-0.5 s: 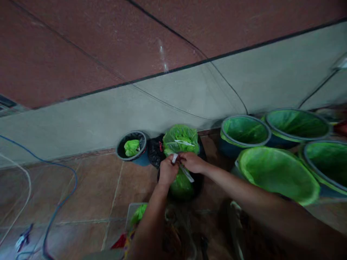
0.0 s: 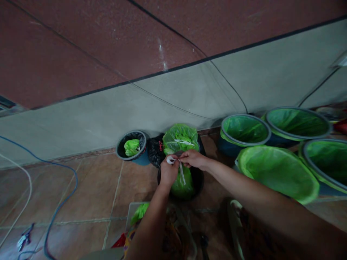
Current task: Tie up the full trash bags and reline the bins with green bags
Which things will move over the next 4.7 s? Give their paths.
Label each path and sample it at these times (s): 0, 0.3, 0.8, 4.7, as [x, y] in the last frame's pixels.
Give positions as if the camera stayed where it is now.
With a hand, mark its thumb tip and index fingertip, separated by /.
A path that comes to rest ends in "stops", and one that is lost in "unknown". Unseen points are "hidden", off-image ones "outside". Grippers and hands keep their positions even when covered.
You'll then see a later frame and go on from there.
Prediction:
full green trash bag with white drawstring: [183, 181] [182, 181] [181, 181] [154, 140]
left hand: [177, 161]/[178, 160] [180, 164]/[180, 163] [173, 173]/[172, 168] [155, 150]/[151, 146]
right hand: [180, 161]/[179, 163] [182, 161]/[181, 165] [187, 167]/[185, 168] [190, 146]/[190, 147]

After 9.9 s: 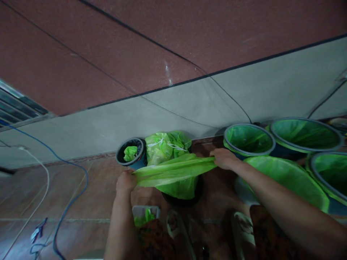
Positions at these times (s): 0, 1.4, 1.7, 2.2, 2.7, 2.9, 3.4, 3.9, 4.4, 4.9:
empty green bin liner: [176, 176] [182, 185] [183, 185] [181, 184] [183, 189] [183, 180] stops
left hand: [134, 176]/[137, 176] [174, 176]/[174, 177] [162, 174]/[163, 170] [173, 174]/[175, 173] [179, 178]/[182, 178] [170, 163]/[172, 165] [167, 160]/[169, 161] unknown
right hand: [217, 160]/[211, 161] [195, 166]/[199, 167] [199, 169]/[202, 168] [191, 165]/[190, 166] [185, 173]/[187, 176] [188, 160]/[192, 166] [188, 158]/[191, 161] [190, 161]/[193, 164] [199, 167]/[199, 167] [207, 174]/[206, 176]

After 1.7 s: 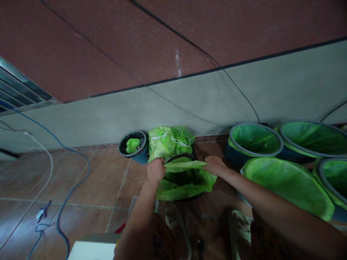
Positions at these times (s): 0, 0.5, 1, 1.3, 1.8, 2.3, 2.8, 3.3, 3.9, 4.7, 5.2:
left hand: [165, 168]/[165, 164] [175, 168]/[176, 168] [180, 173]/[183, 173] [172, 158]/[174, 160] [169, 154]/[171, 156] unknown
right hand: [202, 165]/[205, 165] [194, 162]/[192, 162] [187, 169]/[188, 172] [191, 156]/[194, 162] [191, 154]/[193, 157] [193, 158]/[196, 160] [202, 163]/[201, 164] [209, 171]/[208, 173] [207, 186]/[207, 183] [208, 189]/[206, 189] [203, 199]/[204, 192]

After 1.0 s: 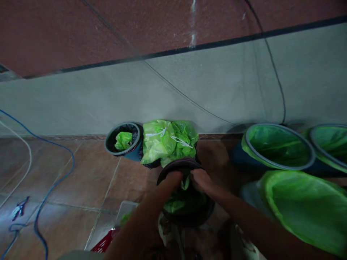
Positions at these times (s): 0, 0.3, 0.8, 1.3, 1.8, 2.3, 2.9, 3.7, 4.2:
empty green bin liner: [183, 196] [186, 187] [185, 184] [183, 186] [183, 187] [186, 188] [185, 190] [185, 189] [184, 192]
left hand: [180, 180]/[183, 180] [171, 163]/[174, 165] [167, 157]/[169, 158] unknown
right hand: [189, 177]/[190, 180] [196, 163]/[199, 170] [195, 159]/[197, 162] [197, 163]/[200, 167] [209, 173]/[208, 173] [218, 185]/[215, 185] [218, 209]/[215, 200] [217, 211]/[214, 208] [209, 224]/[210, 212]

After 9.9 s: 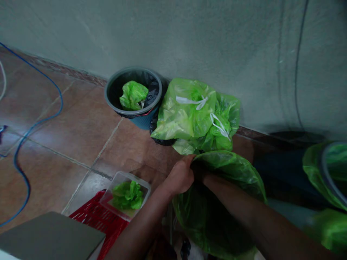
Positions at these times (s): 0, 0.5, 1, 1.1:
left hand: [189, 170]/[199, 156] [189, 170]/[197, 156] [198, 160]/[193, 149] [198, 159]/[195, 157]

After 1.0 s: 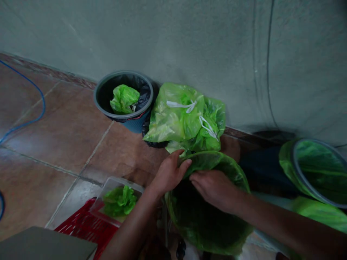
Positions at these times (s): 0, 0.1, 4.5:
left hand: [190, 161]/[185, 151] [189, 160]/[187, 158] [174, 177]/[167, 159]
right hand: [193, 181]/[192, 181] [210, 159]/[207, 152] [212, 185]/[211, 187]

